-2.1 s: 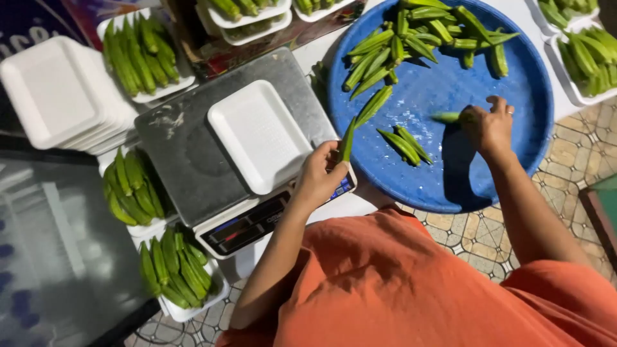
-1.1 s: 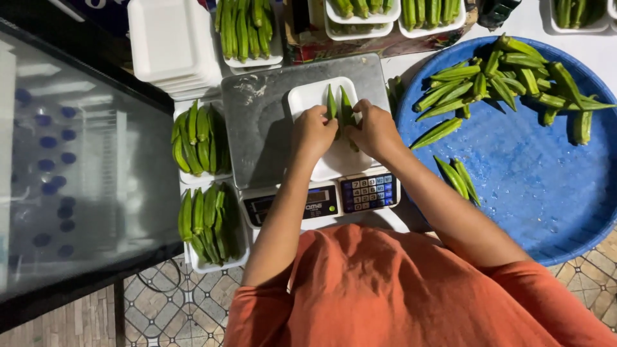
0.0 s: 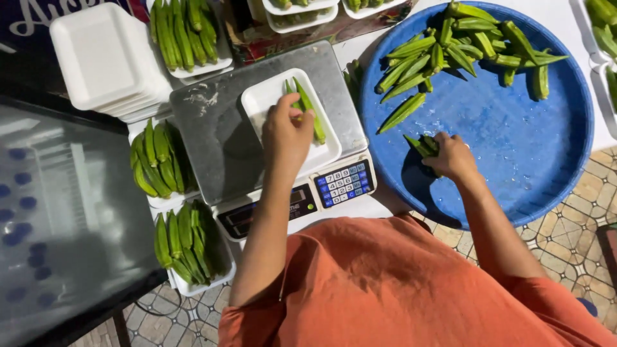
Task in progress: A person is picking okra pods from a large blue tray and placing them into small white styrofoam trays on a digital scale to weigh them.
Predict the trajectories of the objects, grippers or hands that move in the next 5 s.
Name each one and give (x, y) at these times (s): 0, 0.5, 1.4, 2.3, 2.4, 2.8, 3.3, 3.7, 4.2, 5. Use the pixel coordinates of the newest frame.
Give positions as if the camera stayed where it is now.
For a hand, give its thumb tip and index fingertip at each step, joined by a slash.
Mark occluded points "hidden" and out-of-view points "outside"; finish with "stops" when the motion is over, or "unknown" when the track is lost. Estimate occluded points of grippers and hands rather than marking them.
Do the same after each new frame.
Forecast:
green okra pod: (418, 147) (411, 146) (312, 134) (285, 104) (287, 112) stops
thin green okra pod: (430, 144) (420, 145) (381, 141) (332, 119) (323, 120) (267, 112) (276, 112) stops
long green okra pod: (402, 113) (402, 113) (402, 113) (402, 113) (402, 113) (402, 113) (402, 113) (402, 113) (405, 124) (400, 127)
left hand: (310, 113)/(298, 97) (377, 146)/(371, 131) (306, 114)/(303, 116) (300, 109)/(301, 104) (322, 119)/(312, 114) (267, 114)/(268, 113) (271, 109)/(273, 111) (269, 107)/(268, 107) (266, 105)/(262, 102) (271, 107)/(266, 99)
right hand: (423, 163)/(435, 142) (410, 165)/(427, 141) (383, 142)/(380, 127) (340, 133)/(345, 126) (329, 134)/(333, 125) (326, 138)/(323, 134) (360, 124)/(359, 121) (419, 86)/(411, 60) (408, 119)/(420, 104) (413, 93)/(411, 78)

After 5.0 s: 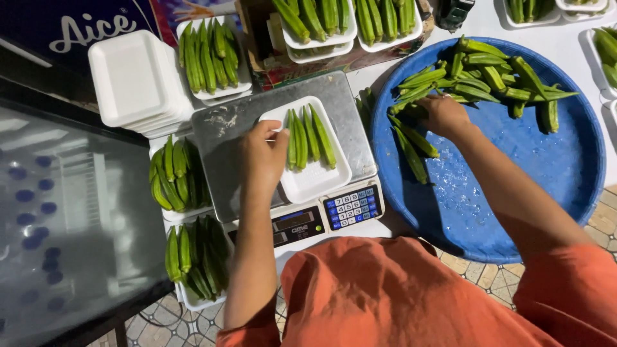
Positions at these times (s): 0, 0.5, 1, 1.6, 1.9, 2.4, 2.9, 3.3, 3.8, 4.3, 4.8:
green okra pod: hidden (359, 137) (273, 132) (279, 135) (278, 135) (282, 141) (282, 139) (279, 132) stops
green okra pod: hidden (372, 149) (336, 161) (312, 180) (295, 177) (298, 184) (295, 183) (294, 176) stops
short green okra pod: hidden (440, 114) (440, 114) (440, 114) (440, 114) (440, 114) (440, 114) (440, 114) (426, 113) (351, 157) (285, 136)
green okra pod: hidden (449, 109) (449, 109) (449, 109) (449, 109) (449, 109) (449, 109) (449, 109) (435, 108) (357, 150) (308, 129)
left hand: (284, 133)/(280, 125) (365, 149)/(350, 135) (277, 136)/(273, 134) (284, 138)/(274, 138) (285, 138)/(274, 139) (287, 139)/(275, 139) (284, 134)/(273, 135) (272, 132)/(263, 133) (307, 139)/(307, 137) (357, 160)/(350, 157) (292, 127)/(280, 124)
right hand: (422, 122)/(420, 107) (368, 139)/(363, 140) (336, 165)/(332, 147) (310, 180)/(310, 163) (295, 183)/(297, 169) (306, 196)/(304, 181) (302, 193)/(300, 177) (404, 109)/(411, 95) (422, 116)/(432, 114) (351, 182)/(349, 152) (315, 145)/(320, 124)

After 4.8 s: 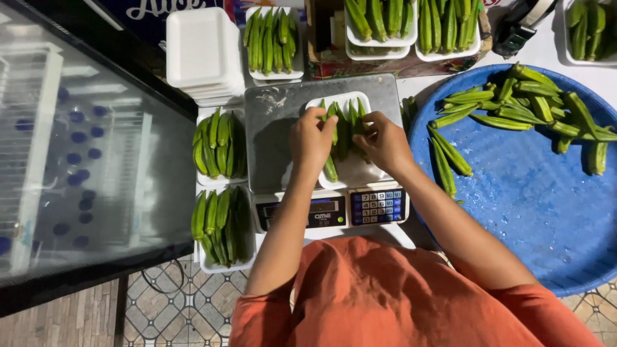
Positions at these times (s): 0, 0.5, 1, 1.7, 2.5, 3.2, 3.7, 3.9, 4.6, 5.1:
green okra pod: hidden hidden hidden hidden (494, 162) (408, 153) (337, 139) (308, 135) (297, 139) (346, 157)
green okra pod: hidden hidden hidden hidden (494, 147) (433, 125) (394, 125) (371, 142) (339, 155) (340, 159)
green okra pod: hidden hidden hidden (498, 126) (475, 148) stops
left hand: (337, 119)/(327, 114) (339, 114)/(328, 113) (331, 112)/(322, 110) (331, 119)/(328, 115) (343, 122)/(340, 120) (393, 159)/(381, 139) (339, 147)/(335, 138) (313, 141)/(308, 131) (304, 141)/(296, 132) (335, 163)/(347, 146)
right hand: (355, 140)/(363, 121) (348, 127)/(355, 115) (422, 117)/(429, 116) (486, 148)/(516, 132) (482, 158)/(497, 151) (412, 137)/(413, 139) (386, 146)/(389, 131) (381, 160)/(378, 147) (340, 170)/(346, 161) (362, 170)/(360, 150)

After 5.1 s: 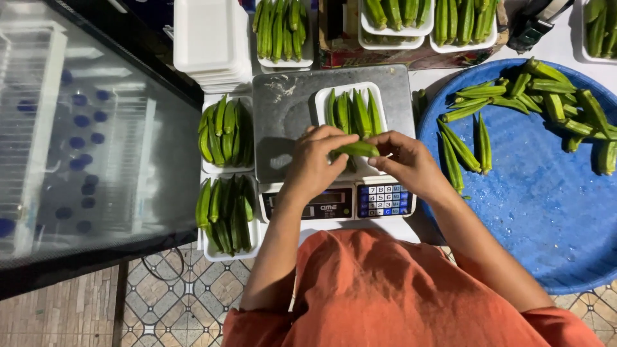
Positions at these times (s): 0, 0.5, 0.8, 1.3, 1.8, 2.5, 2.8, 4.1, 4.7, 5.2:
thick green okra pod: hidden hidden hidden hidden hidden hidden hidden (513, 128) (393, 171) (417, 166)
green okra pod: hidden hidden hidden hidden hidden hidden hidden (489, 147) (380, 176) (345, 165)
short green okra pod: hidden hidden hidden hidden hidden hidden hidden (498, 136) (370, 168) (322, 149)
left hand: (343, 156)/(356, 138) (347, 142)/(352, 113) (346, 141)/(349, 118) (345, 141)/(348, 124) (358, 143)/(358, 125) (359, 136)/(356, 120) (353, 130)/(347, 113) (390, 162)/(391, 143) (396, 169)/(378, 155) (344, 143)/(335, 133)
right hand: (371, 163)/(369, 143) (370, 170)/(377, 162) (371, 171)/(381, 168) (363, 168)/(372, 160) (362, 164)/(364, 151) (510, 115)/(524, 99) (512, 113)/(536, 88) (489, 149)/(501, 146) (395, 185)/(392, 170) (433, 168)/(421, 154)

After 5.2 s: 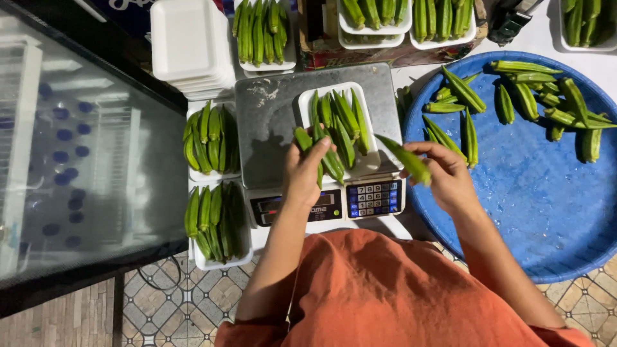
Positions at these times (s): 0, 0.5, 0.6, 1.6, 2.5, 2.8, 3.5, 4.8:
thick green okra pod: (403, 158) (385, 136) (382, 131) (469, 127) (474, 145) stops
green okra pod: (332, 161) (337, 157) (337, 156) (344, 153) (387, 172) (384, 164) (367, 156) hidden
short green okra pod: (308, 147) (316, 139) (315, 138) (324, 134) (364, 134) (376, 134) (370, 135) (299, 108)
left hand: (329, 139)/(319, 129) (338, 137)/(329, 126) (337, 136)/(328, 125) (346, 134)/(341, 123) (366, 153)/(373, 133) (374, 151)/(375, 128) (367, 156)/(372, 129) (314, 117)/(309, 108)
right hand: (418, 159)/(406, 146) (394, 160)/(396, 140) (392, 155)/(396, 134) (447, 152)/(470, 131) (397, 199)/(405, 181) (385, 190)/(397, 174) (369, 164)/(372, 150) (369, 147)/(376, 136)

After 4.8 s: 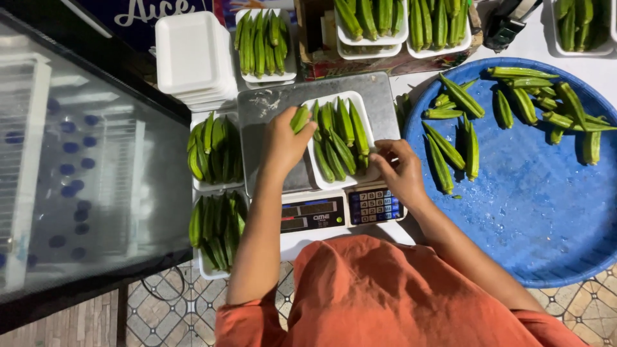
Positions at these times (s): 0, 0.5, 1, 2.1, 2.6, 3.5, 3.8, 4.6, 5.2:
white styrofoam tray: (339, 140) (338, 138) (338, 137) (591, 152) outside outside outside (610, 85) (616, 82)
long light green okra pod: (359, 128) (357, 127) (360, 126) outside outside outside outside outside outside
green okra pod: (316, 121) (315, 120) (316, 118) (576, 124) outside (605, 67) (616, 71) (594, 68) (600, 64)
green okra pod: (323, 162) (322, 161) (323, 159) (567, 173) outside (605, 102) outside (595, 102) (599, 98)
green okra pod: (345, 122) (343, 121) (347, 120) outside outside outside outside outside outside
green okra pod: (342, 152) (342, 151) (343, 151) (597, 172) outside outside outside (616, 96) outside
green okra pod: (334, 160) (332, 159) (334, 157) (584, 175) outside outside outside (607, 100) (610, 98)
short green okra pod: (300, 119) (298, 152) (299, 155) (527, 171) (419, 235) (411, 249) (408, 248) (401, 251) (409, 251)
left hand: (314, 128)/(310, 118) (310, 161)/(306, 161) (311, 162)/(307, 156) (551, 183)/(543, 169) (441, 237)/(413, 233) (431, 245)/(413, 252) (429, 243)/(410, 252) (422, 244)/(400, 249) (428, 246)/(412, 250)
right hand: (369, 156)/(376, 144) (380, 164)/(374, 156) (375, 167)/(371, 160) outside outside outside outside outside outside

